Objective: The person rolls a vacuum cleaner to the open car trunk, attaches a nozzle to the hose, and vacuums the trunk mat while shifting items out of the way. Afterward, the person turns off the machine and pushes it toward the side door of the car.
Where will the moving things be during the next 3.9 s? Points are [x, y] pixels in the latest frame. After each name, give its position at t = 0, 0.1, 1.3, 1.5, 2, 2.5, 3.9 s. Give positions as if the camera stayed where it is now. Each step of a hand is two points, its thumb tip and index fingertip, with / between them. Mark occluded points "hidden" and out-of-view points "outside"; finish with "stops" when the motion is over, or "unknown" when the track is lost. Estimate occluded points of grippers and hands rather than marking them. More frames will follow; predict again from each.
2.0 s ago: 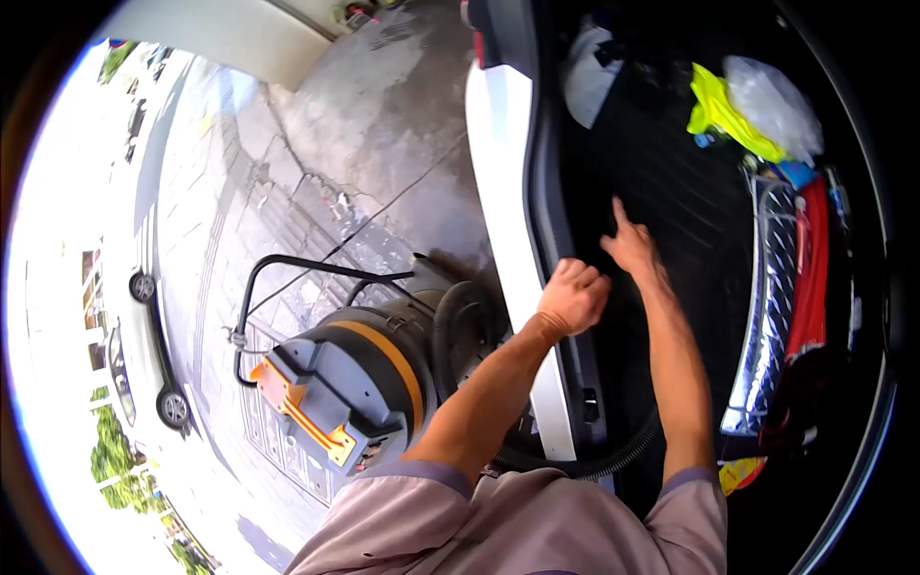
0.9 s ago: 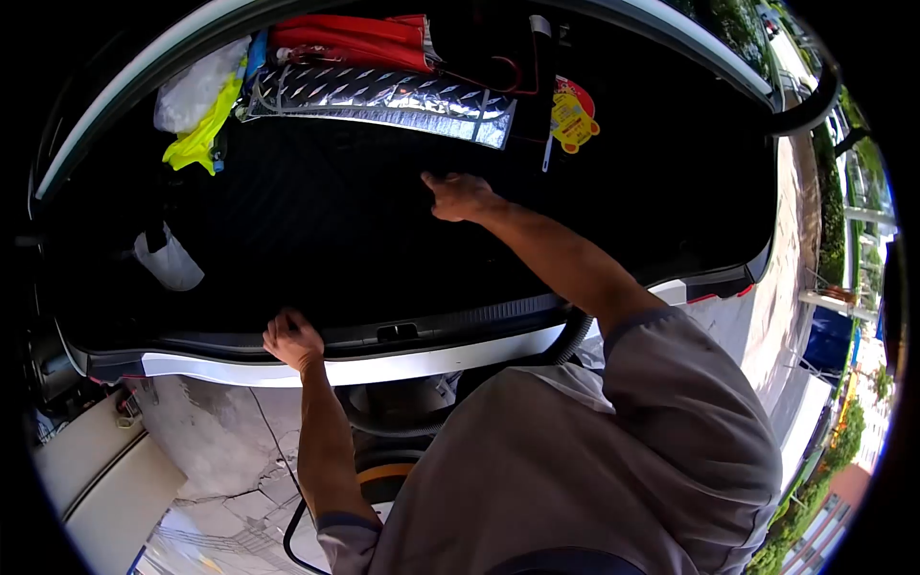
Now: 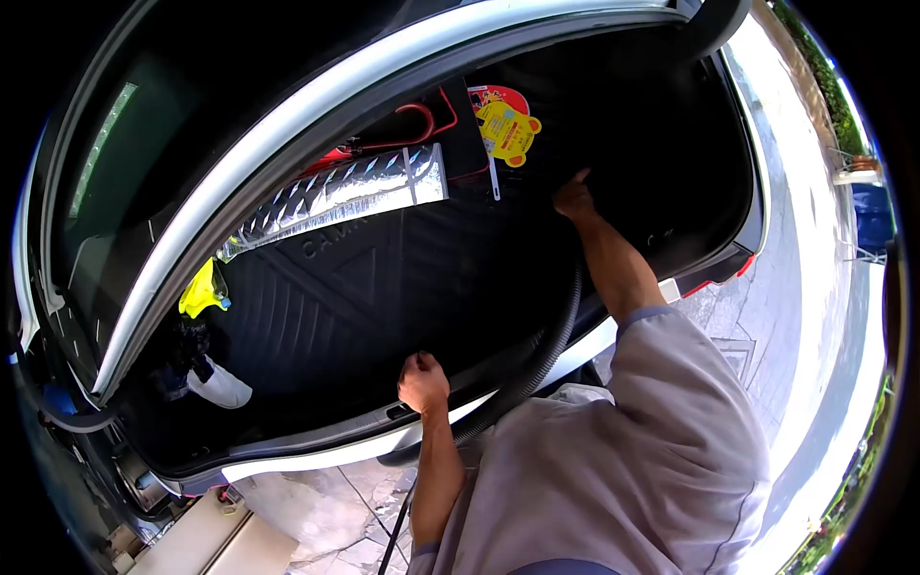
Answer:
black ribbed vacuum hose with nozzle: [563, 319] [566, 319] [532, 305] stops
left hand: [421, 350]/[423, 357] [421, 351]/[423, 358] [420, 354]/[421, 361] [420, 355]/[421, 362] [428, 354]/[428, 365] [428, 355]/[422, 369] [423, 323]/[386, 299]
right hand: [550, 193]/[575, 168] [540, 209]/[568, 184] [474, 135]/[503, 112] [439, 132]/[469, 113] [426, 100]/[435, 91] [383, 54]/[400, 49] [394, 58]/[392, 56]

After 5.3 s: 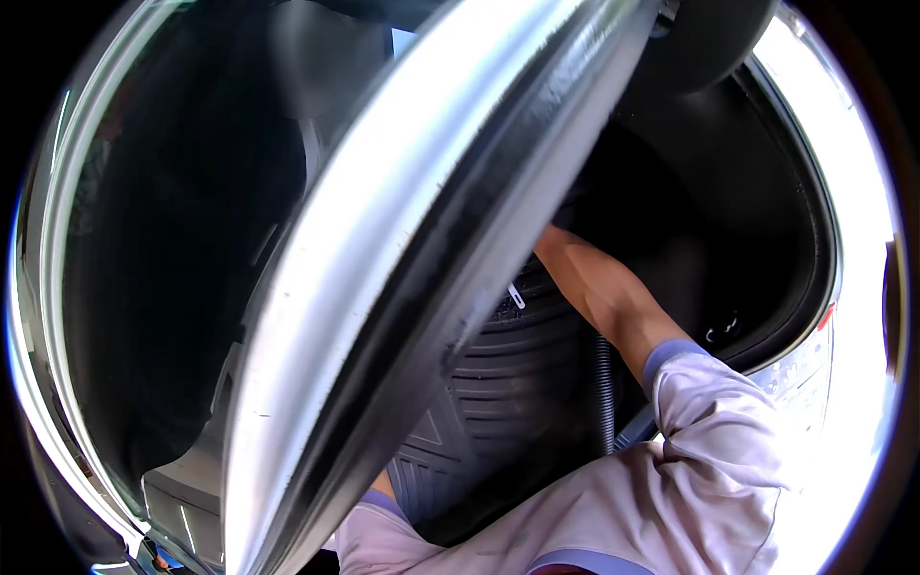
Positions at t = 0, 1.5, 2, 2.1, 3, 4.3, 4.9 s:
black ribbed vacuum hose with nozzle: [604, 388] [604, 388] [604, 388] [594, 390] [506, 442] [446, 501] [589, 444]
black mat with red trim: hidden [389, 261] [389, 229] [387, 233] [392, 232] [381, 273] [394, 251]
right hand: [485, 200]/[493, 170] [335, 202]/[352, 207] [553, 272]/[583, 233] [552, 294]/[583, 267] [443, 369]/[464, 347] [374, 424]/[371, 399] [540, 352]/[557, 331]

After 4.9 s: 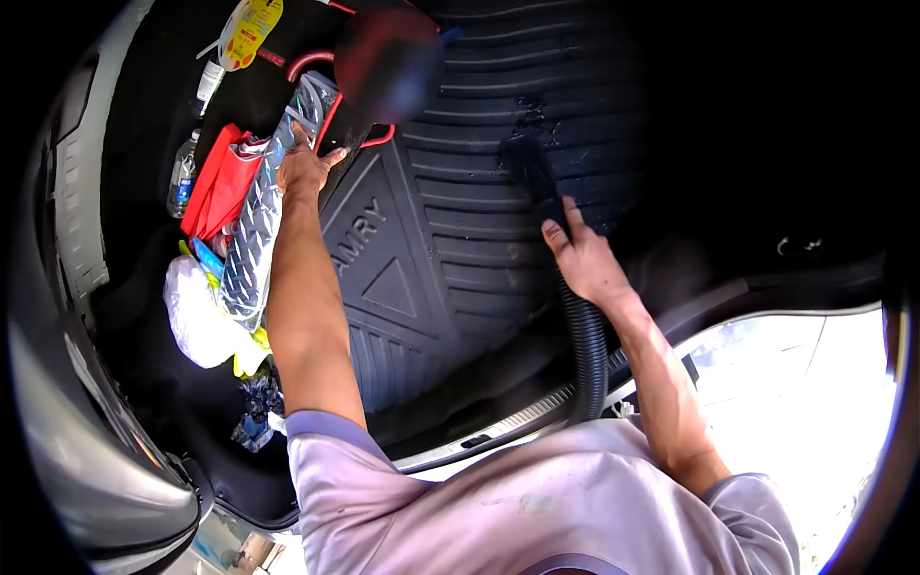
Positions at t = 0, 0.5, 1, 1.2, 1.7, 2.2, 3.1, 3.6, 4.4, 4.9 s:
black ribbed vacuum hose with nozzle: [586, 345] [588, 353] [562, 310] [544, 305] [612, 281] [638, 284] [605, 410] [630, 354] [543, 525] [582, 507]
black mat with red trim: [371, 86] [363, 73] [373, 71] [369, 75] [378, 87] [374, 76] [403, 89] stops
folded silver sunshade: [264, 213] [264, 214] [264, 221] [262, 227] [278, 261] [268, 221] [298, 213] stops
left hand: [345, 146]/[291, 118] [343, 144]/[292, 116] [341, 143]/[290, 117] [340, 147]/[289, 118] [341, 149]/[291, 118] [341, 145]/[293, 119] [466, 375]/[442, 366] [447, 388]/[438, 383] [449, 386]/[442, 380] [450, 385]/[444, 378]
right hand: [548, 215]/[570, 197] [534, 175]/[562, 162] [490, 127]/[517, 110] [465, 135]/[485, 118] [611, 53]/[638, 60] [619, 69]/[619, 79] [548, 163]/[572, 147] [616, 160]/[610, 175] [508, 391]/[531, 340] [581, 294]/[592, 282]

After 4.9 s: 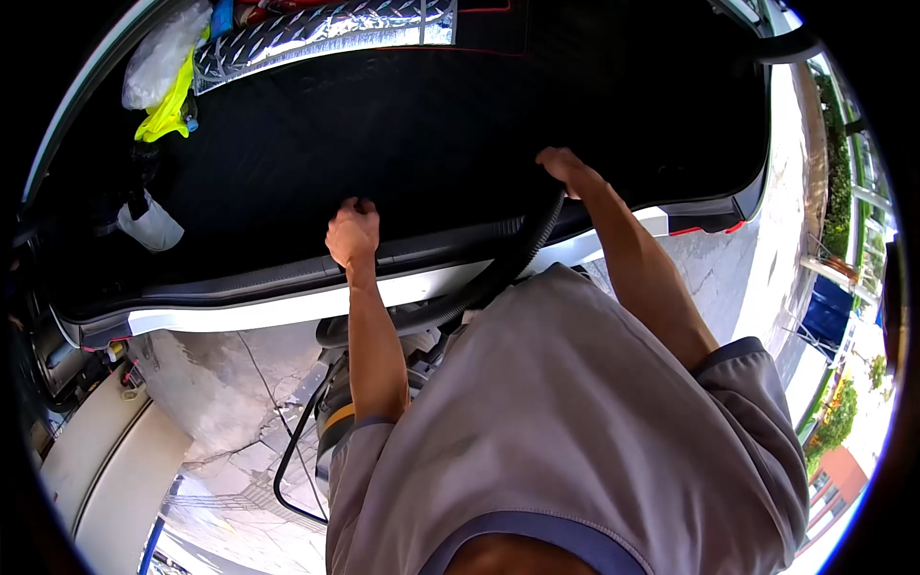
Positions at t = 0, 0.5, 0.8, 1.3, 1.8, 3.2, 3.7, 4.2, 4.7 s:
black ribbed vacuum hose with nozzle: [517, 256] [484, 244] [462, 289] [487, 243] [461, 248] [538, 226] [573, 265] [540, 293] [510, 282]
left hand: [363, 195]/[354, 194] [358, 200]/[350, 197] [359, 198]/[352, 195] [353, 200]/[347, 196] [352, 200]/[347, 196] [341, 200]/[345, 207] [352, 247]/[344, 241] [483, 325]/[485, 337] [542, 382]/[526, 378]
right hand: [520, 157]/[522, 165] [562, 122]/[569, 132] [460, 190]/[472, 191] [472, 133]/[491, 106] [421, 137]/[429, 102] [509, 176]/[470, 145] [566, 185]/[571, 178] [506, 222]/[512, 220] [494, 197]/[468, 181]

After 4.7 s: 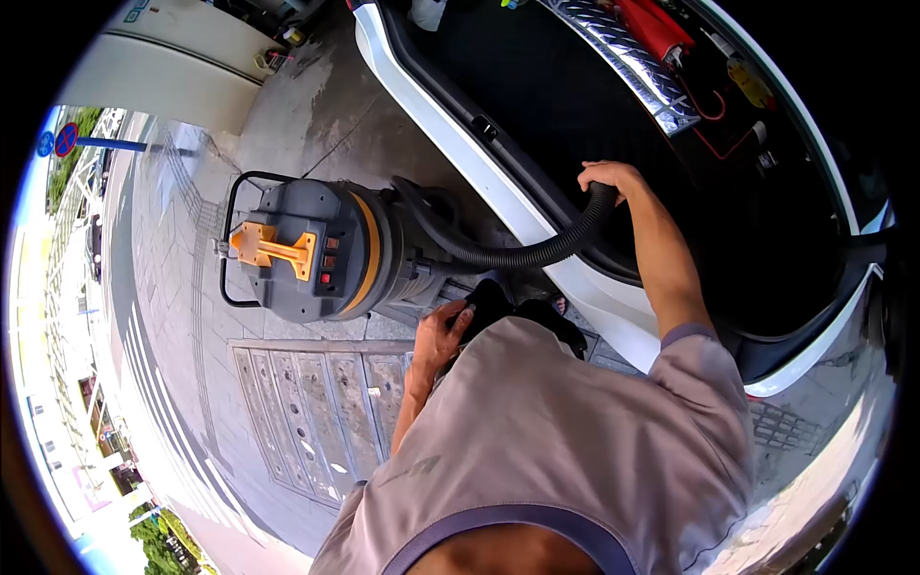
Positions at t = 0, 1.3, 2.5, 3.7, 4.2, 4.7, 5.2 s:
gray and orange vacuum cleaner: [319, 250] [316, 234] [316, 237] [308, 235] [265, 269] [257, 272] [268, 246]
black ribbed vacuum hose with nozzle: [535, 254] [464, 265] [495, 252] [486, 208] [257, 261] [225, 322] [218, 241]
left hand: [466, 306]/[460, 299] [332, 261]/[305, 232] [351, 225]/[328, 192] [338, 225]/[314, 197] [245, 322]/[237, 311] [134, 353]/[121, 348] [72, 353]/[49, 333]
right hand: [596, 191]/[593, 180] [565, 255]/[644, 260] [569, 222]/[625, 234] [583, 205]/[588, 208] [265, 274]/[268, 241] [224, 316]/[213, 304] [213, 273]/[205, 259]

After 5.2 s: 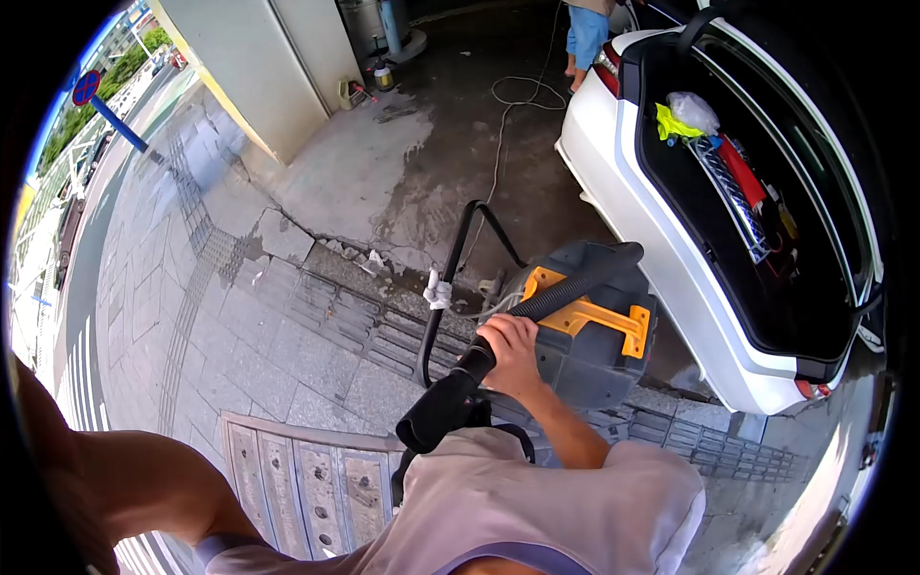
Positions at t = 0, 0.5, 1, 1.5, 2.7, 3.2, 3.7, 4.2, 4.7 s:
gray and orange vacuum cleaner: [578, 328] [576, 308] [569, 306] [566, 310] [568, 321] stops
black ribbed vacuum hose with nozzle: [539, 305] [598, 275] [589, 269] [594, 287] [486, 214] [347, 257] [469, 325] [565, 90] [596, 320]
right hand: [479, 355]/[482, 329] [455, 316]/[470, 292] [461, 293]/[482, 282] [462, 288]/[483, 282] [281, 265]/[396, 234] unknown

